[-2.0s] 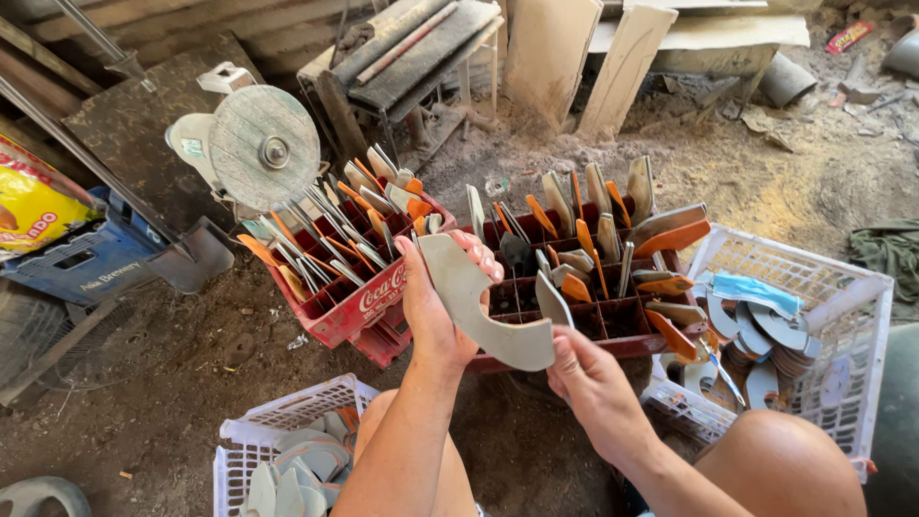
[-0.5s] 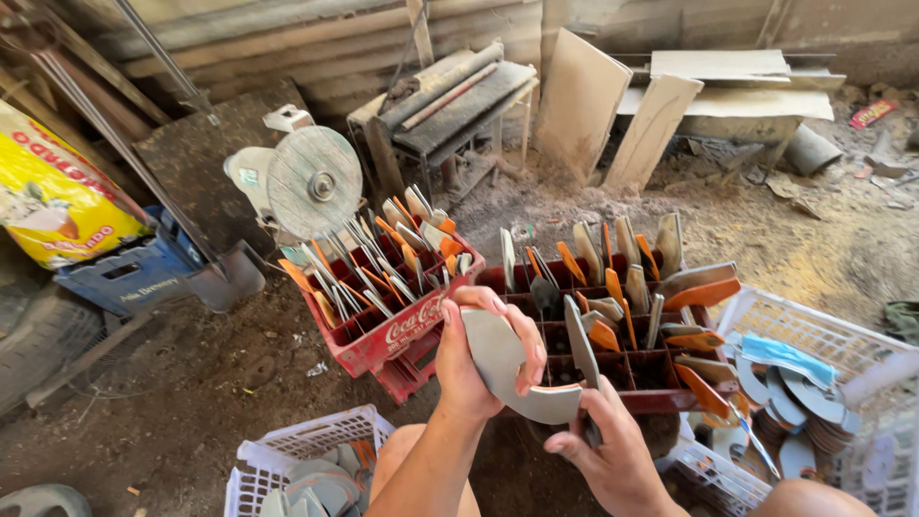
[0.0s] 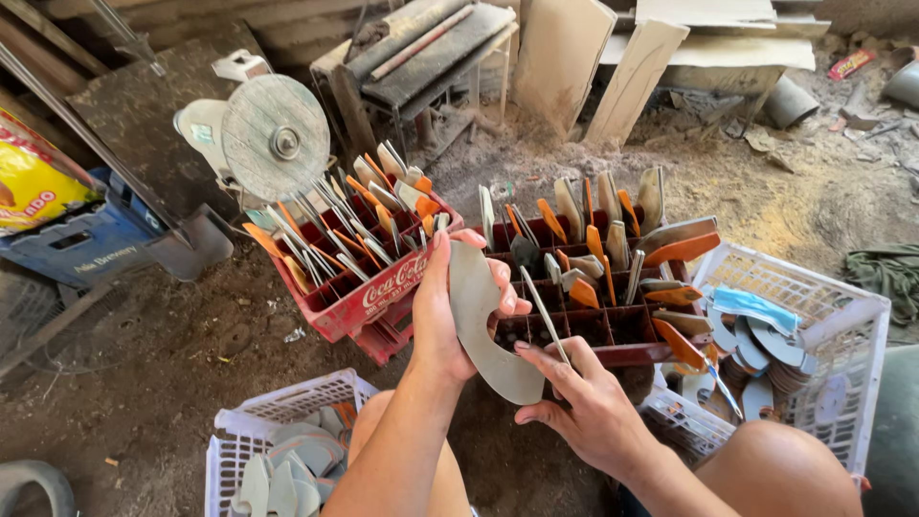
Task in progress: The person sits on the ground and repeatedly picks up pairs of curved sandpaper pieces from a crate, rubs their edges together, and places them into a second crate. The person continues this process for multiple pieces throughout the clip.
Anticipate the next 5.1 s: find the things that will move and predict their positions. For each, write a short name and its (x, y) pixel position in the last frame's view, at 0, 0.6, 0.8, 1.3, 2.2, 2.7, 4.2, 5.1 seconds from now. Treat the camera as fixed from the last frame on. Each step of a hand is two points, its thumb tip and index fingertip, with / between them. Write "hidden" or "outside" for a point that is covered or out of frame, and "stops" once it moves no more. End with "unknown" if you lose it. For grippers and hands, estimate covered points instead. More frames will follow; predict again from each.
curved gray piece with orange backing: (478, 330) (484, 325) (485, 323) (492, 318) (491, 320) (517, 329) (497, 319) (500, 310)
curved gray piece: (546, 319) (545, 342) (545, 340) (549, 309) (546, 330) (547, 394) (556, 325) (552, 375)
left hand: (435, 235)/(475, 244) (449, 238)/(491, 243) (452, 237)/(496, 237) (464, 234)/(509, 268) (451, 240)/(509, 266) (490, 251)/(547, 285) (474, 242)/(503, 243) (444, 238)/(495, 234)
right hand: (517, 418)/(521, 344) (508, 415)/(515, 349) (508, 411)/(517, 348) (517, 400)/(525, 340) (523, 391)/(516, 344) (546, 359)/(529, 355) (533, 385)/(535, 362) (549, 355)/(529, 349)

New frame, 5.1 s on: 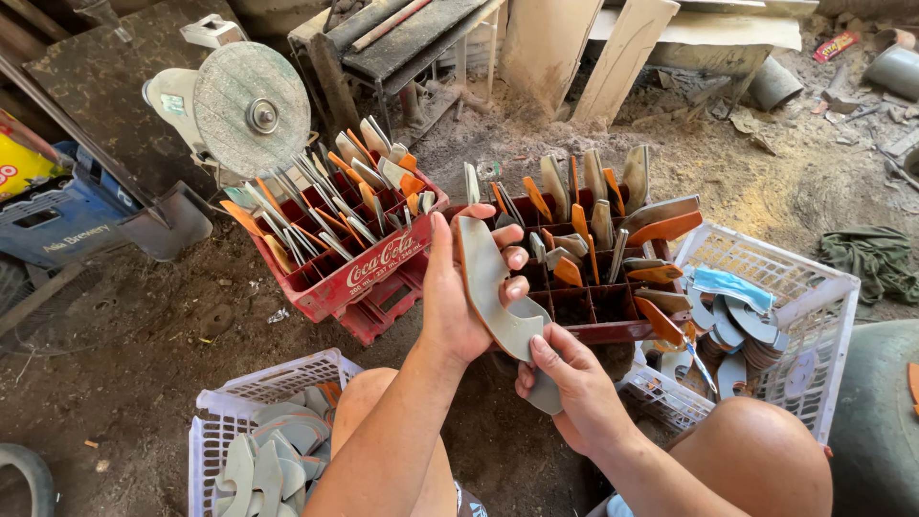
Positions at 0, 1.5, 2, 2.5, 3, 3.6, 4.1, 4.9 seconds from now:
curved gray piece with orange backing: (488, 294) (527, 305) (516, 340) (454, 307) (491, 301) (531, 294) (534, 295) (542, 296)
curved gray piece: (540, 359) (538, 349) (538, 298) (574, 274) (549, 288) (541, 294) (543, 295) (550, 295)
left hand: (432, 220)/(484, 217) (514, 251)/(547, 249) (491, 234)/(531, 243) (431, 216)/(476, 225) (477, 238)/(518, 218) (517, 255)/(548, 231) (524, 261)/(552, 235) (531, 266)/(555, 232)
right hand: (537, 339)/(517, 333) (517, 368)/(531, 324) (534, 355)/(539, 327) (578, 334)/(574, 311) (555, 347)/(550, 326) (535, 352)/(550, 323) stops

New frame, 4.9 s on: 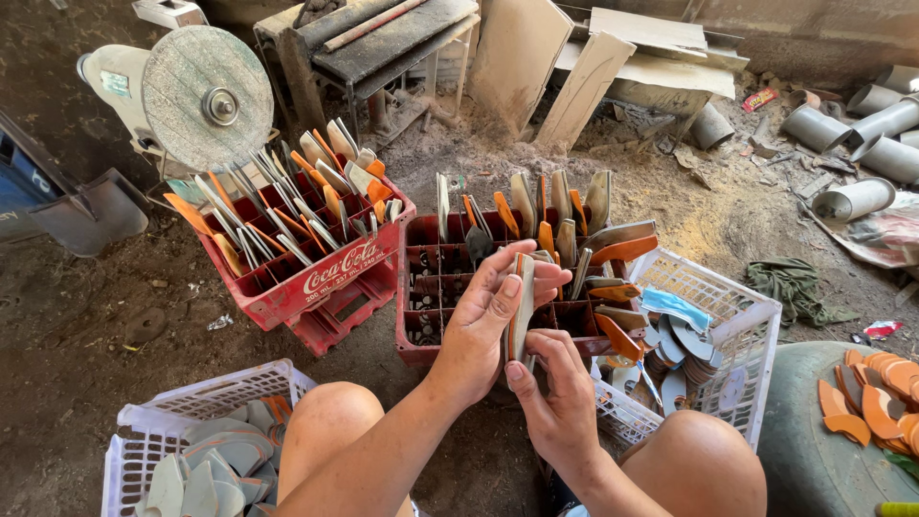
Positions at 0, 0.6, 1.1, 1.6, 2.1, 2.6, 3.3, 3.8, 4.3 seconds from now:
curved gray piece with orange backing: (517, 307) (494, 316) (482, 335) (469, 335) (483, 338) (474, 326) (463, 325) (460, 323) (427, 346)
curved gray piece: (524, 307) (501, 315) (488, 335) (472, 335) (484, 338) (475, 326) (465, 325) (463, 323) (433, 346)
left hand: (509, 278)/(532, 245) (474, 260)/(513, 247) (475, 250)/(500, 258) (466, 253)/(489, 265) (488, 278)/(517, 284) (455, 261)/(481, 267) (449, 250)/(477, 257) (443, 250)/(471, 255) (362, 298)/(420, 265)
right hand: (511, 363)/(520, 339) (488, 388)/(506, 348) (513, 373)/(497, 350) (511, 381)/(488, 367) (524, 376)/(512, 371) (503, 381)/(509, 351) (485, 398)/(491, 362) (482, 395)/(489, 359) (487, 405)/(487, 377)

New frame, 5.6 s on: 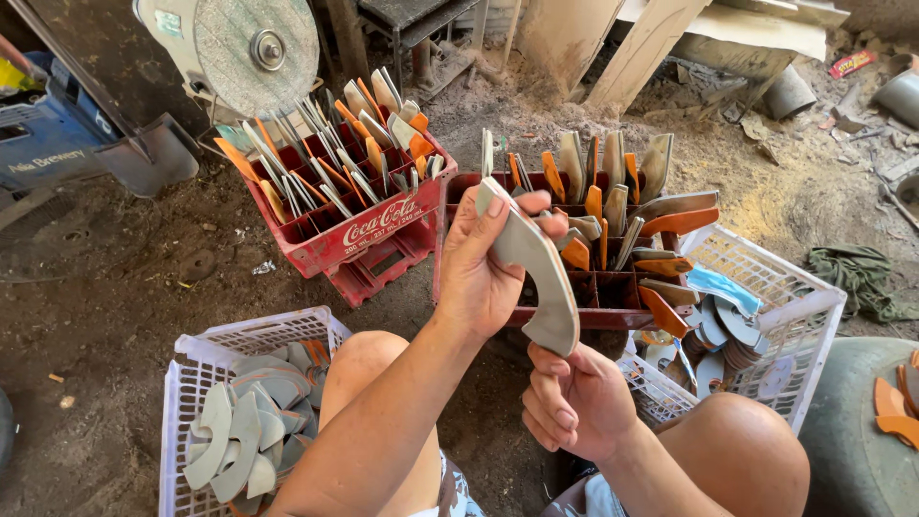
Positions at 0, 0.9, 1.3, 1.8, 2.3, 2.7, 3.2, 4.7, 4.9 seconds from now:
curved gray piece with orange backing: (541, 266) (527, 279) (531, 297) (528, 299) (524, 292) (535, 302) (547, 312) (533, 305) (534, 312)
curved gray piece: (546, 266) (527, 279) (531, 297) (528, 299) (524, 292) (535, 302) (547, 312) (536, 305) (537, 312)
left hand: (491, 204)/(500, 199) (499, 205)/(517, 206) (496, 206)/(506, 219) (487, 197)/(506, 214) (469, 201)/(492, 210) (490, 211)/(518, 225) (508, 214)/(526, 252) (542, 227)/(535, 240) (545, 226)/(537, 241)
right hand: (565, 337)/(566, 371) (553, 329)/(529, 344) (562, 334)/(542, 361) (548, 349)/(517, 356) (510, 370)/(550, 301) (555, 337)/(536, 312) (566, 333)/(538, 324) (537, 339)/(516, 345) (522, 352)/(514, 336)

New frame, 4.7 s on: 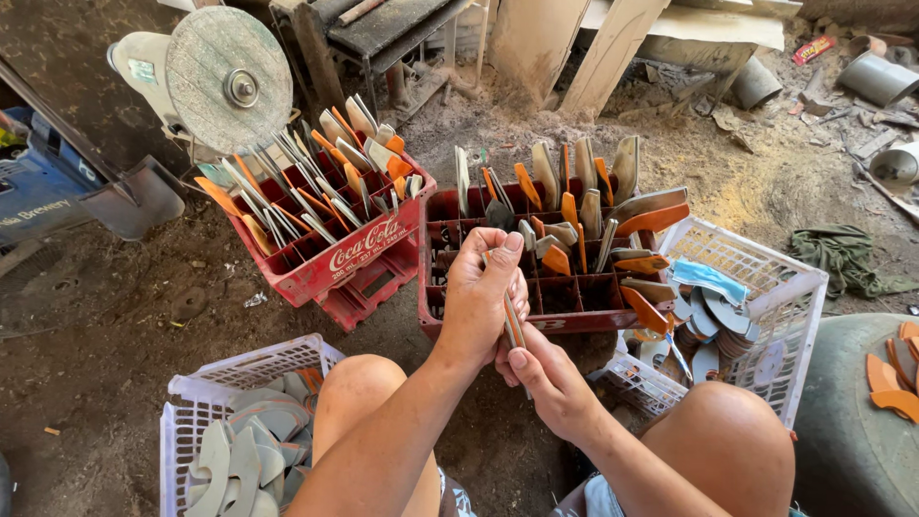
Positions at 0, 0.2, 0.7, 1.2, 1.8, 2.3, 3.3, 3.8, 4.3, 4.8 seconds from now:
curved gray piece with orange backing: (511, 316) (513, 322) (524, 339) (529, 341) (503, 334) (497, 338) (547, 293) (523, 332) (568, 267) (212, 462)
curved gray piece: (514, 316) (515, 322) (527, 339) (532, 341) (506, 333) (500, 338) (551, 293) (525, 331) (572, 268) (212, 462)
left hand: (512, 238)/(508, 251) (514, 237)/(509, 252) (520, 241)/(521, 260) (529, 244)/(525, 272) (495, 222)/(512, 274) (499, 235)/(497, 285) (573, 279)/(576, 257) (500, 228)/(517, 283) (586, 284)/(581, 262) (217, 433)/(198, 448)
right hand: (517, 350)/(499, 357) (504, 364)/(496, 348) (559, 337)/(508, 376) (550, 327)/(526, 382) (512, 368)/(491, 380) (502, 381)/(493, 400) (552, 324)/(538, 348) (544, 327)/(531, 371) (581, 303)/(573, 320) (502, 353)/(507, 337)

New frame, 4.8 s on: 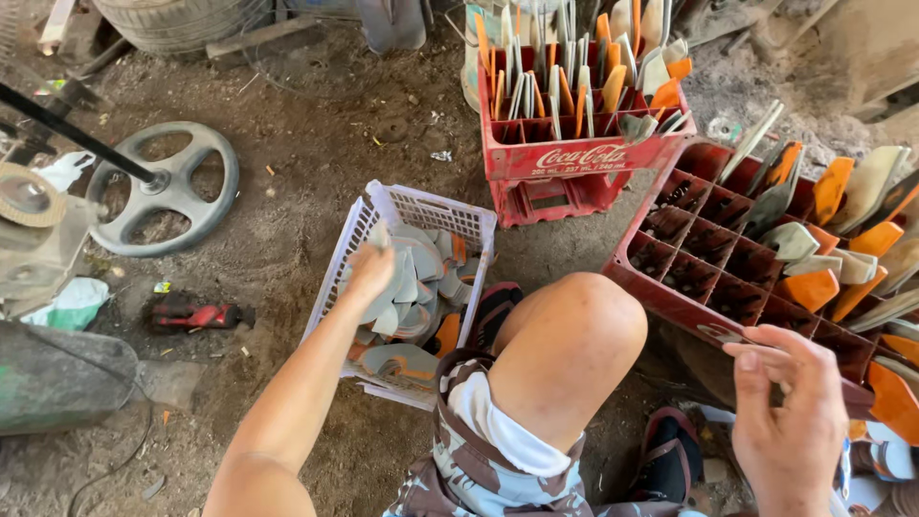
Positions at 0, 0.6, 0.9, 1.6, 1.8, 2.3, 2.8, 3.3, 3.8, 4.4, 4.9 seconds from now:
curved gray piece: (748, 138) (748, 138) (748, 138) (760, 132) (751, 131) (759, 89) (723, 158) (734, 155) (729, 167) (748, 125) (773, 216)
curved gray piece: (754, 142) (754, 142) (754, 142) (754, 142) (754, 142) hidden hidden hidden (781, 168) (823, 150) (844, 257)
left hand: (394, 240)/(372, 242) (378, 276)/(363, 265) (401, 269)/(377, 240) (787, 133)/(776, 127) (768, 129)/(746, 131) (822, 55)/(798, 61) (794, 166)/(783, 146) (797, 163)/(779, 155) (797, 172)/(786, 165) (841, 80)/(827, 88) (880, 217)/(860, 208)
right hand: (749, 346)/(767, 335) (705, 359)/(716, 342) (726, 366)/(737, 346) (700, 380)/(714, 372) (712, 375)/(723, 367) (727, 374)/(742, 373) (723, 379)/(737, 375) (729, 372)/(743, 365) (731, 318)/(744, 329) (727, 333)/(743, 344) (819, 294)/(863, 277)

